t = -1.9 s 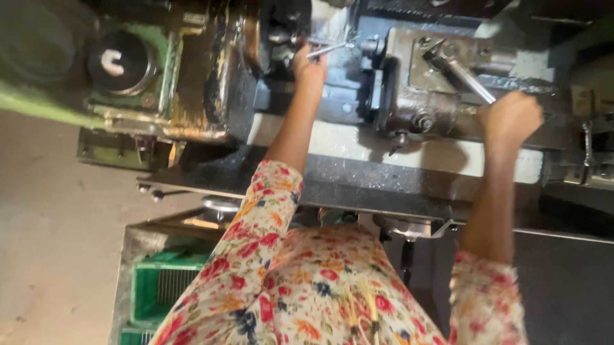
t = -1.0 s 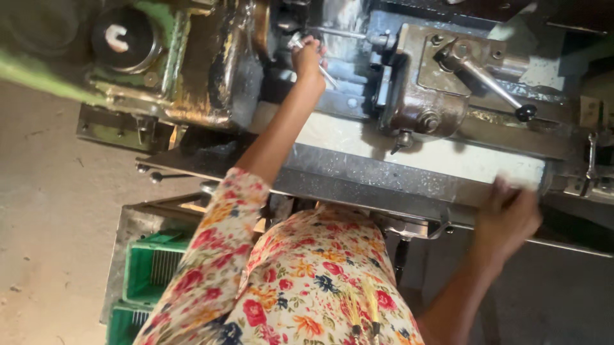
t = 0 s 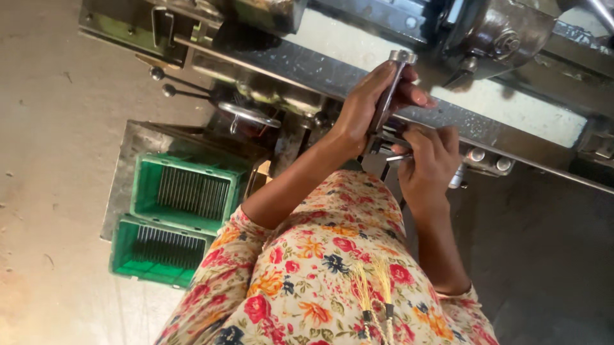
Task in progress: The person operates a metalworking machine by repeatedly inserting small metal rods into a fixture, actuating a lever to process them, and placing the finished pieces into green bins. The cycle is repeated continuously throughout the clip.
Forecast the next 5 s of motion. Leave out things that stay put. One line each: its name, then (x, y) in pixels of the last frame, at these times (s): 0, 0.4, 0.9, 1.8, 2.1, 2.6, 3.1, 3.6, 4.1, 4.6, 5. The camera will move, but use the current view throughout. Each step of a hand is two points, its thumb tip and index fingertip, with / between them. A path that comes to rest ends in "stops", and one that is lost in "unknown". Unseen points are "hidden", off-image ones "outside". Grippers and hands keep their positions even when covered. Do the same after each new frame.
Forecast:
small steel rod: (387, 99) (373, 132) (344, 130) (311, 151) (344, 158) (341, 172) (313, 161) (339, 178) (220, 142) (201, 193) (215, 189)
flat metal snap gauge: (398, 146) (390, 161) (349, 186) (329, 201) (316, 205) (315, 213) (297, 216) (298, 237) (481, 169) (512, 159) (504, 157)
round steel clamp collar: (402, 58) (376, 86) (340, 88) (320, 111) (367, 134) (358, 137) (322, 127) (354, 163) (222, 135) (199, 189) (201, 178)
left hand: (388, 64)/(413, 76) (375, 128)/(389, 100) (343, 109)/(363, 100) (313, 119)/(344, 119) (348, 143)/(373, 147) (344, 149)/(354, 164) (308, 139)/(339, 149) (330, 179)/(356, 166) (237, 153)/(235, 148) (214, 182)/(207, 193) (208, 164)/(217, 175)
right hand: (405, 140)/(408, 137) (404, 147)/(402, 146) (375, 159)/(375, 159) (381, 169)/(385, 165) (355, 169)/(363, 171) (367, 180)/(367, 177) (351, 187)/(351, 184) (334, 193)/(344, 199) (494, 156)/(498, 157) (533, 158)/(540, 154) (435, 116)/(444, 119)

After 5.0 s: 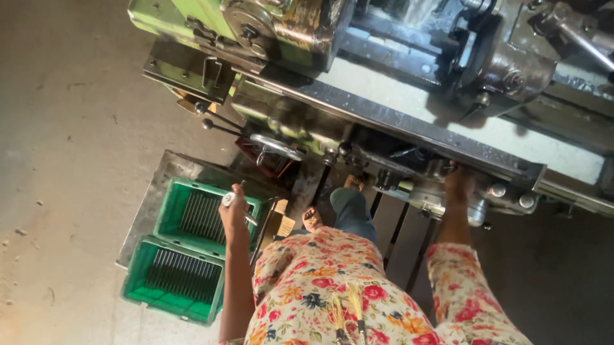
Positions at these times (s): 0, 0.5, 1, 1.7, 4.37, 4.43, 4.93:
small steel rod: (240, 211) (293, 166) (296, 181) (278, 179) hidden hidden hidden
round steel clamp collar: (228, 199) (293, 163) (296, 179) (304, 190) (388, 219) (381, 220) (314, 177)
left hand: (236, 186)/(243, 197) (310, 153)/(307, 165) (309, 168)/(301, 178) (308, 181)/(303, 188) unknown
right hand: (455, 153)/(463, 156) (337, 167)/(333, 167) (326, 167)/(327, 175) (319, 180)/(328, 198) (393, 218)/(398, 216) (386, 219)/(391, 217) (326, 180)/(328, 179)

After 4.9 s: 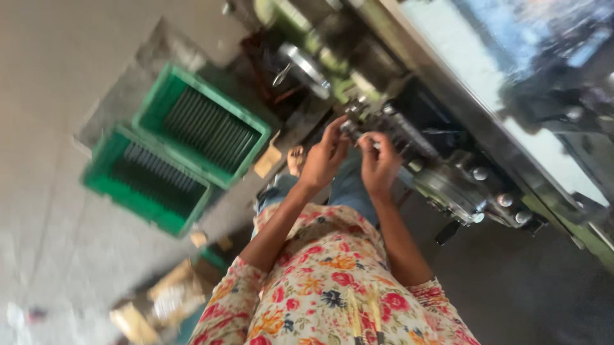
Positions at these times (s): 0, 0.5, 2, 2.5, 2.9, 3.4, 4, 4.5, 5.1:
small steel rod: (336, 144) (336, 151) (342, 157) (366, 152) (397, 145) (484, 114) (511, 101) (538, 87) (526, 59)
round steel clamp collar: (351, 130) (347, 146) (357, 129) (393, 141) (426, 129) (499, 108) (532, 83) (560, 73) (566, 13)
left hand: (343, 144)/(344, 124) (344, 150)/(351, 144) (371, 132)/(365, 131) (402, 151)/(398, 147) (446, 138)/(433, 136) (519, 131)/(484, 135) (549, 109)/(517, 118) (579, 83)/(529, 100) (574, 25)/(557, 44)
right hand: (364, 139)/(365, 138) (349, 165)/(356, 159) (385, 156)/(389, 146) (413, 167)/(413, 156) (444, 152)/(449, 140) (500, 143)/(521, 135) (575, 113)/(580, 139) (583, 103)/(579, 131) outside

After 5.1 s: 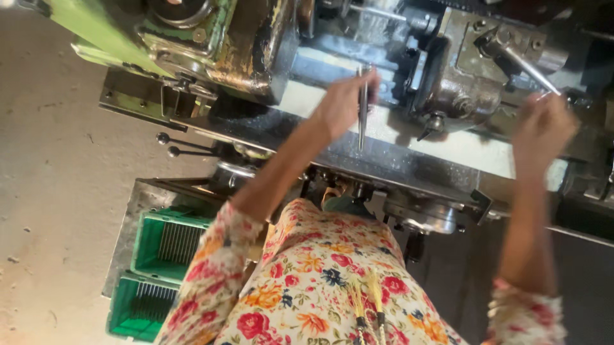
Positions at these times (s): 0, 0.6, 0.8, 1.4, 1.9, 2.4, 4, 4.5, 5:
steel lever with black knob: (531, 71) (526, 70) (523, 75) (519, 77) (527, 68) (528, 67) (532, 76) (532, 76) hidden
small steel rod: (377, 12) (377, 12) (377, 12) (378, 32) (376, 33) (375, 33) (366, 35) (200, 92) (259, 180)
small steel rod: (363, 110) (389, 38) (387, 39) (376, 43) (370, 44) (371, 24) (378, 18) hidden hidden
round steel clamp collar: (366, 71) (359, 28) (355, 28) (345, 36) (338, 44) (349, 14) (344, 10) hidden hidden
round steel clamp collar: (345, 7) (345, 7) (345, 7) (360, 21) (355, 22) (338, 34) (335, 25) (199, 90) (259, 178)
left hand: (376, 76)/(379, 90) (381, 3)/(374, 9) (382, 0)/(376, 3) (369, 12)/(371, 10) (358, 14)/(359, 14) (354, 5)/(357, 8) outside/(357, 2) (221, 84)/(211, 77) (278, 171)/(274, 176)
right hand: (529, 103)/(527, 120) (542, 97)/(561, 96) (538, 102)/(557, 101) (532, 109)/(545, 111) (549, 93)/(560, 92) (550, 94)/(557, 90) (586, 119)/outside (414, 174)/(422, 168) (297, 174)/(296, 188)

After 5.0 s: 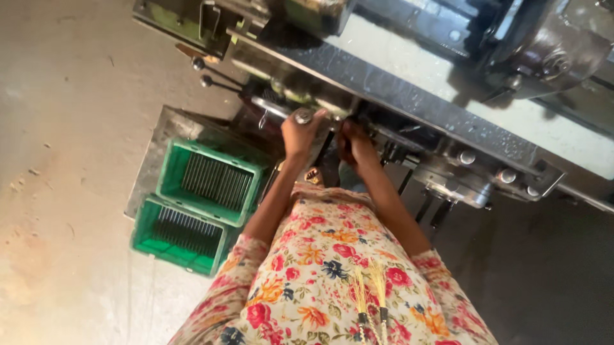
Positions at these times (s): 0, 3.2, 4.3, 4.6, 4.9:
small steel rod: hidden hidden (313, 176) (294, 182) (310, 156)
round steel clamp collar: (303, 116) (366, 189) (324, 166) (318, 162) (314, 158)
right hand: (343, 117)/(340, 132) (369, 188)/(374, 187) (357, 170)/(352, 168) (338, 212)/(350, 220) (363, 160)/(360, 168)

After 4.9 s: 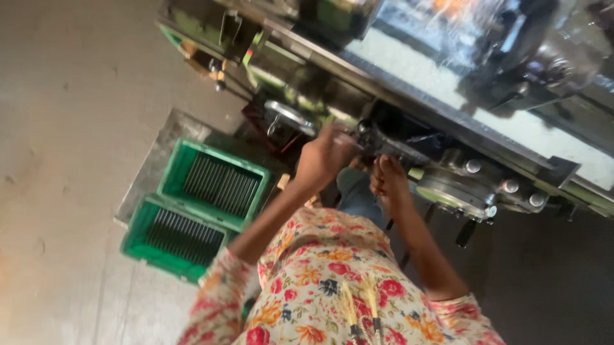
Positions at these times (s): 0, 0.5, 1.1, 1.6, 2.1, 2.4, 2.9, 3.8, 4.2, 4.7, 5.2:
steel lever with black knob: hidden outside outside outside outside outside outside outside outside outside (605, 57)
small steel rod: (338, 144) (321, 181) (341, 185) (345, 167) (334, 171) (358, 140) (420, 112) (419, 77) (441, 34) (469, 16) outside
round steel clamp collar: (337, 150) (328, 148) (354, 157) (355, 149) (343, 152) (374, 121) (439, 94) (437, 37) outside outside outside
left hand: (348, 149)/(347, 141) (335, 146)/(336, 148) (368, 158)/(363, 170) (365, 152)/(352, 167) (357, 155)/(346, 168) (382, 124)/(367, 141) (454, 99)/(430, 114) (442, 43)/(437, 64) outside/(451, 4) outside outside
right hand: (381, 158)/(378, 166) (350, 160)/(350, 149) (377, 172)/(386, 158) (369, 170)/(386, 165) (363, 174)/(371, 160) (385, 146)/(400, 140) (453, 118)/(468, 111) outside/(606, 101) (608, 84)/outside outside (598, 93)/outside

